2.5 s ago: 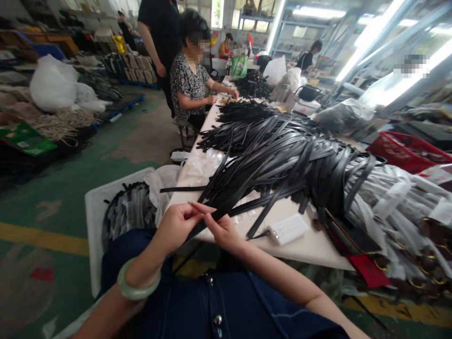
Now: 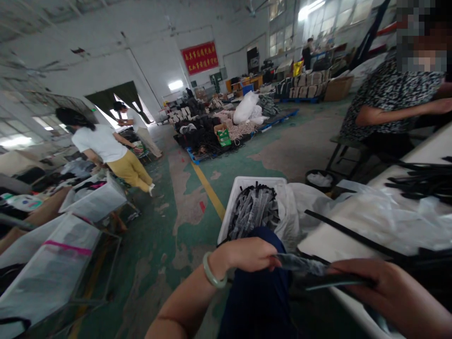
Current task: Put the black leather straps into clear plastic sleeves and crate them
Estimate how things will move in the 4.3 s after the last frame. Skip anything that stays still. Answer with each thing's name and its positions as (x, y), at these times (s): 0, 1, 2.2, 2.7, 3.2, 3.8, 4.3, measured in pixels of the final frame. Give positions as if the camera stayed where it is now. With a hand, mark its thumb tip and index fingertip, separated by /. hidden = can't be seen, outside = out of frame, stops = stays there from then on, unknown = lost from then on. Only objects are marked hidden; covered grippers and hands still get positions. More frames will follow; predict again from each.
black leather strap: (339, 280) (245, 211) hidden hidden hidden hidden hidden
clear plastic sleeve: (302, 266) (247, 206) hidden hidden hidden hidden hidden
clear plastic sleeve: hidden hidden (450, 230) (376, 231) (313, 233) (399, 297) (380, 308)
left hand: (273, 266)/(270, 274) (239, 225)/(236, 230) outside/(433, 219) unknown
right hand: (336, 283)/(326, 279) (280, 174)/(280, 175) (451, 290)/outside (395, 248)/(384, 246) (370, 263)/(356, 243) (405, 308)/(399, 327) (398, 296)/(391, 303)

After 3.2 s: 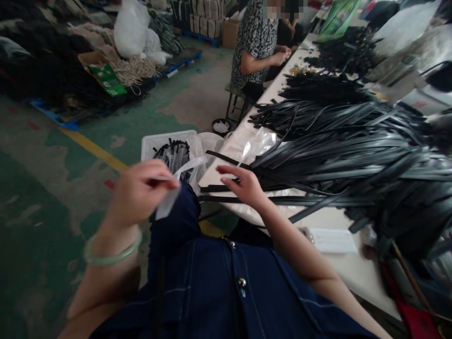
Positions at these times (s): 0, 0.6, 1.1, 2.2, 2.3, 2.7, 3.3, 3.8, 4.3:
clear plastic sleeve: (177, 176) (232, 194) (227, 205) (226, 181) (226, 179) (230, 181) (230, 178) hidden hidden
black leather strap: hidden hidden hidden (258, 166) (258, 164) (252, 173) (246, 175) (244, 183) (243, 189)
left hand: (196, 191)/(191, 194) (245, 180)/(237, 183) (244, 188)/(230, 190) (233, 181)/(233, 178) (232, 178)/(232, 173) (233, 176)/(234, 171) (233, 179)/(235, 172) (238, 189)/(246, 176) (233, 186)/(244, 175)
right hand: (222, 181)/(218, 170) (233, 199)/(233, 209) (234, 193)/(234, 198) (263, 163)/(260, 162) (263, 160)/(260, 160) (250, 175)/(247, 180) (248, 174)/(245, 179) (249, 188)/(243, 182) (246, 192)/(248, 191)

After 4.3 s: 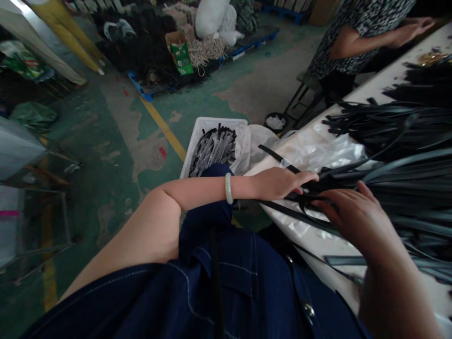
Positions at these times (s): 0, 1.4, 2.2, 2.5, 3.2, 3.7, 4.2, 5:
clear plastic sleeve: hidden (290, 146) (279, 161) (275, 167) (339, 201) (327, 208) (297, 209) (287, 203)
black leather strap: (311, 198) (332, 190) (353, 195) (359, 190) (426, 229) (429, 265) (324, 234) (323, 215)
left hand: (300, 190)/(320, 182) (313, 175)/(333, 167) (324, 178)/(345, 167) (330, 174)/(347, 166) (292, 196)/(284, 197) (316, 196)/(310, 191) (307, 195)/(307, 195) (277, 196)/(259, 196)
right hand: (312, 203)/(313, 203) (339, 192)/(337, 197) (348, 201)/(349, 203) (365, 200)/(359, 200) outside outside/(391, 213) (329, 198)/(298, 208) (331, 226)/(321, 225)

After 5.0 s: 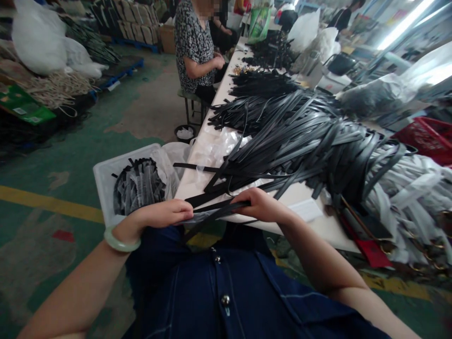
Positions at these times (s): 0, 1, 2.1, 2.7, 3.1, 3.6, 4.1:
clear plastic sleeve: (205, 216) (231, 209) (214, 219) (197, 210) (160, 234) (117, 218) (114, 209)
black leather strap: (230, 206) (234, 202) (231, 208) (219, 191) (168, 228) (117, 218) (114, 212)
left hand: (195, 216)/(185, 225) (226, 222)/(219, 224) (237, 218)/(235, 215) (192, 221)/(186, 235) (161, 234)/(161, 242) (78, 302)/(86, 319) (112, 228)/(115, 232)
right hand: (235, 212)/(233, 214) (241, 204)/(244, 208) (235, 212)/(238, 217) (231, 191)/(222, 183) (171, 230)/(179, 228) (138, 162)/(138, 174) (168, 170)/(171, 174)

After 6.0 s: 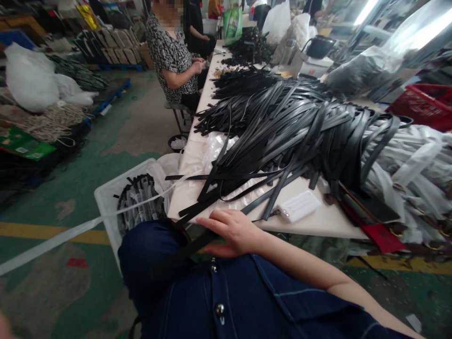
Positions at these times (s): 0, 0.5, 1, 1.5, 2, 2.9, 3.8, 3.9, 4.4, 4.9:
clear plastic sleeve: (158, 223) (144, 272) (109, 287) (176, 243) (179, 242) (188, 232) (136, 248) (127, 251) (131, 232) hidden
black leather strap: (198, 245) (208, 217) (209, 207) (203, 214) (204, 215) (206, 225) (206, 220) (209, 217) (205, 212) (222, 203)
right hand: (208, 251)/(198, 221) (208, 226)/(203, 225) (221, 201)/(218, 203) (215, 209)/(216, 210) (214, 212)/(215, 212) (210, 221)/(216, 222) (214, 217)/(215, 218) (215, 214)/(217, 217) (213, 212)/(215, 213) (218, 202)/(219, 203)

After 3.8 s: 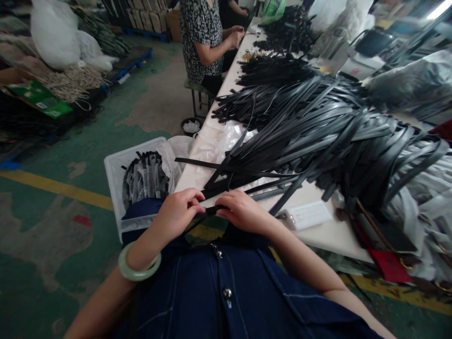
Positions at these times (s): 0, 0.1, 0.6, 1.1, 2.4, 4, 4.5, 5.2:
clear plastic sleeve: (141, 222) (132, 223) (138, 205) hidden (180, 206) (116, 182) hidden hidden
black leather strap: (213, 209) (217, 207) (213, 200) (233, 195) (213, 241) (116, 182) hidden hidden
left hand: (198, 206)/(203, 201) (198, 204)/(203, 200) (205, 195)/(209, 191) (204, 184)/(205, 180) (178, 200)/(173, 197) (101, 238)/(97, 248) (179, 149)/(176, 140) (197, 154)/(200, 149)
right hand: (222, 207)/(223, 209) (223, 204)/(224, 208) (221, 202)/(223, 204) (230, 193)/(230, 194) (181, 205)/(189, 217) unknown

